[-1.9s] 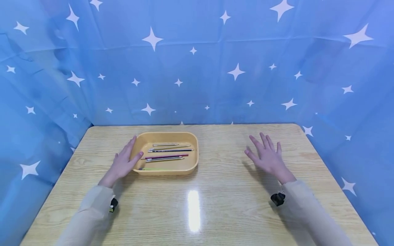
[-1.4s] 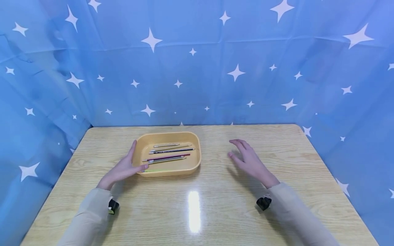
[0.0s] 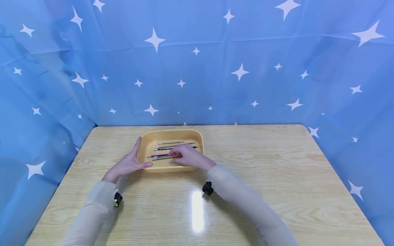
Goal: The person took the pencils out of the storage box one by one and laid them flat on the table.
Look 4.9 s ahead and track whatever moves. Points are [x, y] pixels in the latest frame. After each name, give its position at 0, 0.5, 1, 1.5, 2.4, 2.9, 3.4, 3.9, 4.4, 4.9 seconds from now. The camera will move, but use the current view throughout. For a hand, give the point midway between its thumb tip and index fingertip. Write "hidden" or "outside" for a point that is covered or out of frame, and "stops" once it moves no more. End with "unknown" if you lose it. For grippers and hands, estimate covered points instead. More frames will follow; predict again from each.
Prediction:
light wood-colored pencil: [171, 159] [169, 158] [168, 158] [167, 159] [169, 149] [185, 146] [216, 145] [243, 154] [259, 155] [271, 155]
right hand: [175, 159] [171, 159] [171, 161] [171, 158] [172, 150] [189, 145] [220, 144] [247, 151] [263, 153] [276, 152]

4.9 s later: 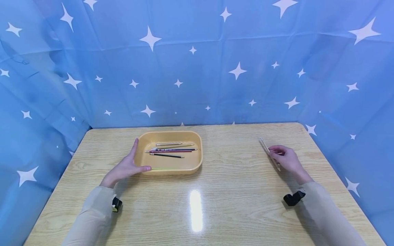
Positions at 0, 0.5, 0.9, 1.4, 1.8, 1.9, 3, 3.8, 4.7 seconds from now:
right hand: [275, 151] [282, 152] [281, 152] [281, 151] [281, 147] [280, 146] [242, 146] [211, 145] [184, 148]

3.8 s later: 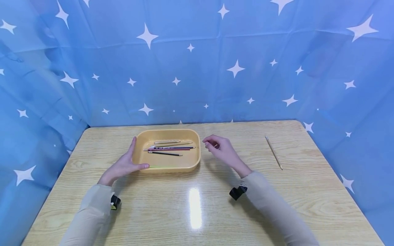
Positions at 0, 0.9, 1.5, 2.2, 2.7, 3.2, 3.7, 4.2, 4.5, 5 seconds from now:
dark green pencil: [165, 154] [165, 154] [165, 154] [165, 154] [166, 153] [167, 155] [164, 151] [167, 145] [172, 144] [183, 143]
right hand: [209, 143] [183, 146] [171, 152] [166, 154] [170, 155] [172, 155] [169, 154] [173, 148] [178, 147] [189, 146]

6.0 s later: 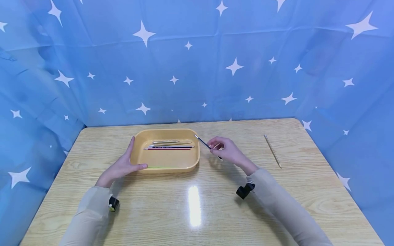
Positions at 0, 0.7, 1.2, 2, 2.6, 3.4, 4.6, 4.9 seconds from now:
dark green pencil: [209, 148] [226, 149] [239, 149] [261, 148] [266, 149] stops
right hand: [214, 148] [232, 150] [245, 150] [265, 149] [272, 149] [273, 149] [261, 150] [254, 149]

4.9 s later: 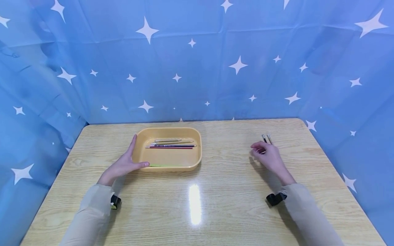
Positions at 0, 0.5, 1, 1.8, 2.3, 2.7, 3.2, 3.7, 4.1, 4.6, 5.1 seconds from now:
right hand: [257, 149] [244, 151] [231, 148] [213, 143] [203, 142] [195, 143] [183, 144] [174, 147] [173, 150] [175, 152] [176, 154]

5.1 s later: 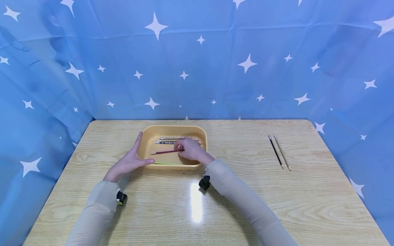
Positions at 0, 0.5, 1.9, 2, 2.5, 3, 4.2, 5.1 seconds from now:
red striped pencil: [175, 151] [176, 152] [175, 146] [175, 145] [181, 143] [192, 141] [231, 147] [261, 154]
right hand: [182, 152] [182, 153] [179, 147] [180, 146] [184, 144] [196, 141] [235, 146] [265, 153]

